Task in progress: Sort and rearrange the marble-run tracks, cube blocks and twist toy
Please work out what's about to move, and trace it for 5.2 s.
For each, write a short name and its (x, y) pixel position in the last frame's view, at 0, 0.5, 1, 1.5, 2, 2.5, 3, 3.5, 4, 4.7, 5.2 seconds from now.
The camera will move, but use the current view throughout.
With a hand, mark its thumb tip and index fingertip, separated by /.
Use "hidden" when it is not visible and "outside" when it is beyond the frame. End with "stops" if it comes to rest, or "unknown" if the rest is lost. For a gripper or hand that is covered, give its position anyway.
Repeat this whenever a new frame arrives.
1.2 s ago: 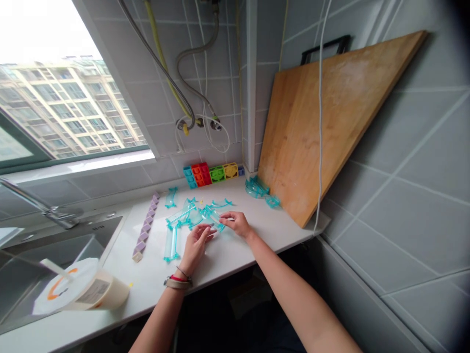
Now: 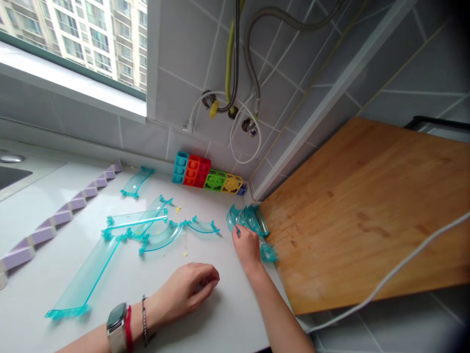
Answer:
curved teal track: (203, 227) (203, 227) (203, 227) (203, 227) (207, 232) (211, 223) (214, 226) (206, 230) (202, 236) stops
curved teal track: (163, 239) (163, 239) (163, 239) (163, 239) (178, 235) (181, 219) (185, 227) (188, 231) (192, 236) stops
left hand: (215, 282)/(217, 288) (215, 282)/(218, 288) (214, 284)/(218, 289) (210, 280)/(215, 283) (177, 241)/(178, 227) (184, 225)/(185, 217) (183, 221)/(191, 218) (189, 226)/(193, 215) (191, 228)/(195, 217) (195, 231)/(197, 217) (195, 231)/(196, 217)
right hand: (235, 228)/(233, 226) (237, 225)/(235, 228) (235, 226)/(241, 220) (204, 235)/(204, 219) (206, 238)/(207, 227) (221, 223)/(211, 223) (218, 235)/(212, 227) (207, 245)/(204, 233) (202, 248)/(199, 230) (202, 246)/(199, 229) (204, 245)/(200, 230)

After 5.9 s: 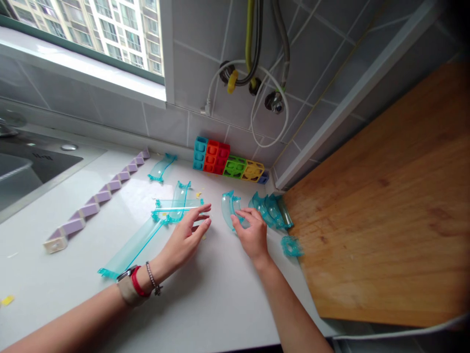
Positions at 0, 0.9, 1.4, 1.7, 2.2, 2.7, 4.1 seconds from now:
curved teal track: (236, 211) (241, 211) (248, 202) (248, 201) (251, 205) stops
curved teal track: (228, 213) (234, 214) (241, 206) (240, 204) (244, 202) stops
straight teal track: (178, 206) (178, 206) (178, 206) (178, 206) (178, 206) (178, 206) (205, 215)
left hand: (212, 220)/(213, 207) (219, 238)/(225, 241) (219, 238)/(225, 242) (220, 238)/(226, 242) (220, 239)/(227, 242) (220, 239)/(227, 242) (225, 261)/(222, 270)
right hand: (234, 217)/(233, 211) (243, 222)/(244, 227) (246, 211)/(244, 217) (244, 208)/(243, 210) (228, 215)/(231, 201) (229, 217)/(229, 203) (213, 222)/(210, 210)

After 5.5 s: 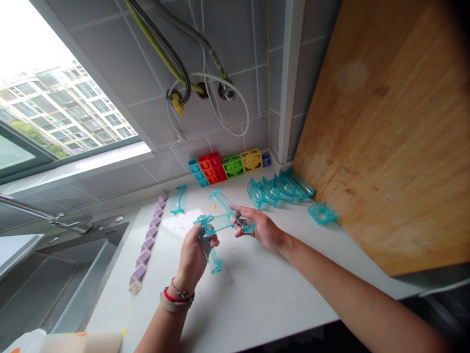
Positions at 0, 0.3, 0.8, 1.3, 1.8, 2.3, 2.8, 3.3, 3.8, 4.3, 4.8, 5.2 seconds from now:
straight teal track: (209, 246) (214, 250) (206, 247) (210, 248) (206, 250) (206, 253) (210, 253) (199, 243) (211, 227) (234, 213) (307, 245) (301, 242)
straight teal track: (225, 222) (228, 228) (235, 210) (240, 207) (228, 220) (223, 228) (217, 232) (202, 239) (215, 222) (239, 207) (312, 240) (307, 239)
wavy teal track: (229, 208) (232, 215) (240, 233) (246, 231) (242, 236) stops
left hand: (206, 223)/(213, 219) (213, 224)/(217, 227) (207, 224)/(209, 223) (200, 220)/(214, 223) (187, 226)/(213, 233) (187, 228)/(214, 249) (185, 228)/(216, 223) (188, 223)/(203, 221) (183, 221)/(207, 211) (252, 254)/(253, 243) (254, 260)/(260, 250) (266, 266)/(272, 246)
right hand: (240, 211)/(228, 208) (227, 241)/(226, 215) (230, 233)/(237, 223) (238, 219)/(246, 217) (231, 234)/(225, 222) (225, 250)/(222, 230) (226, 263)/(220, 237) (224, 253)/(219, 239) (225, 243)/(224, 218) (250, 222)/(244, 208) (310, 262)/(314, 241) (304, 266)/(305, 245)

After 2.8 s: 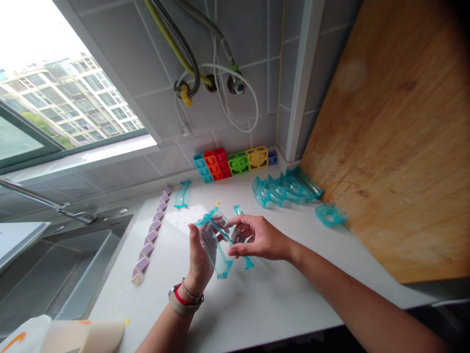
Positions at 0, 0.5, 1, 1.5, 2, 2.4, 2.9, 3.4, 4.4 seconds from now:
straight teal track: (214, 249) (203, 238) (216, 222) (242, 208) (315, 244) (309, 241) (308, 225) stops
straight teal track: (222, 228) (205, 234) (219, 218) (245, 204) (319, 240) (314, 239) (313, 222) stops
wavy teal track: (244, 237) (244, 237) (244, 237) (244, 237) (244, 237) (244, 237) (244, 237) (244, 237) (266, 212)
left hand: (189, 222)/(220, 219) (191, 218)/(207, 216) (187, 215)/(211, 207) (255, 253)/(257, 241) (258, 258)/(264, 249) (269, 265)/(276, 245) (263, 258)/(271, 243) (250, 249)/(265, 250) (190, 195)/(182, 192)
right hand: (230, 260)/(225, 233) (228, 250)/(223, 235) (230, 240)/(228, 214) (256, 220)/(250, 205) (316, 264)/(320, 242) (309, 267)/(311, 245) (310, 248)/(315, 233) unknown

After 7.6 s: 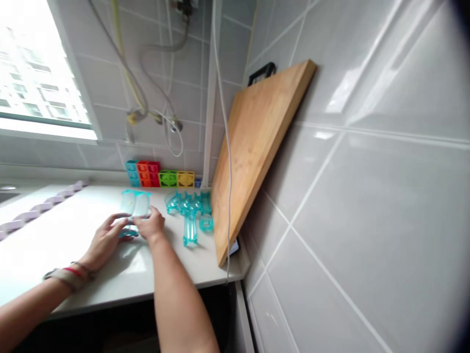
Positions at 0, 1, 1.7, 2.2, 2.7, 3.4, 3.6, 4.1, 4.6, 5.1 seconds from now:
wavy teal track: (142, 207) (143, 220) (146, 232) (136, 230) (137, 229) (138, 230) (147, 227) (138, 229) (149, 238) (149, 230)
wavy teal track: (128, 209) (126, 228) (103, 239) (117, 250) (118, 249) (119, 244) (124, 240) (122, 241) (120, 240) (119, 240)
left hand: (127, 218)/(128, 215) (120, 246)/(127, 245) (104, 260)/(108, 258) (112, 262)/(116, 262) (117, 265)/(119, 263) (117, 263)/(120, 262) (117, 263)/(119, 263) (117, 262)/(119, 261) stops
right hand: (129, 218)/(145, 208) (129, 234)/(147, 216) (135, 232)/(139, 229) (128, 238)/(135, 228) (128, 238)/(129, 231) (126, 240)/(131, 231) (133, 235)/(138, 229) (124, 240)/(126, 237) (139, 232)/(150, 234) (149, 226)/(144, 229)

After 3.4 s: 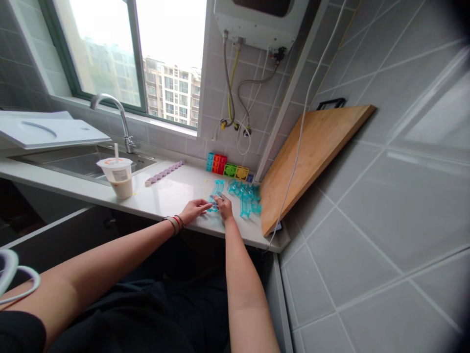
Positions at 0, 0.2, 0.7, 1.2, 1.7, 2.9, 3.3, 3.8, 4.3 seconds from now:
wavy teal track: (220, 193) (224, 193) (221, 192) (224, 200) (224, 196) (221, 197) (219, 197) (214, 200) (213, 202)
wavy teal track: (214, 196) (216, 195) (215, 195) (213, 195) (213, 194) (205, 197) (205, 197) (205, 202) (205, 203)
left hand: (213, 205)/(210, 207) (213, 205)/(209, 208) (213, 205)/(209, 207) (213, 205)/(209, 206) (213, 205)/(209, 205) (201, 193)/(202, 197) (201, 192)/(201, 199) (203, 194)/(204, 200) (203, 194)/(205, 196)
right hand: (215, 196)/(215, 193) (218, 194)/(218, 193) (215, 196)/(213, 196) (220, 195)/(224, 199) (225, 194)/(221, 195) (221, 201)/(223, 192) (219, 203)/(218, 194) (215, 205)/(213, 196) (215, 206)/(211, 197)

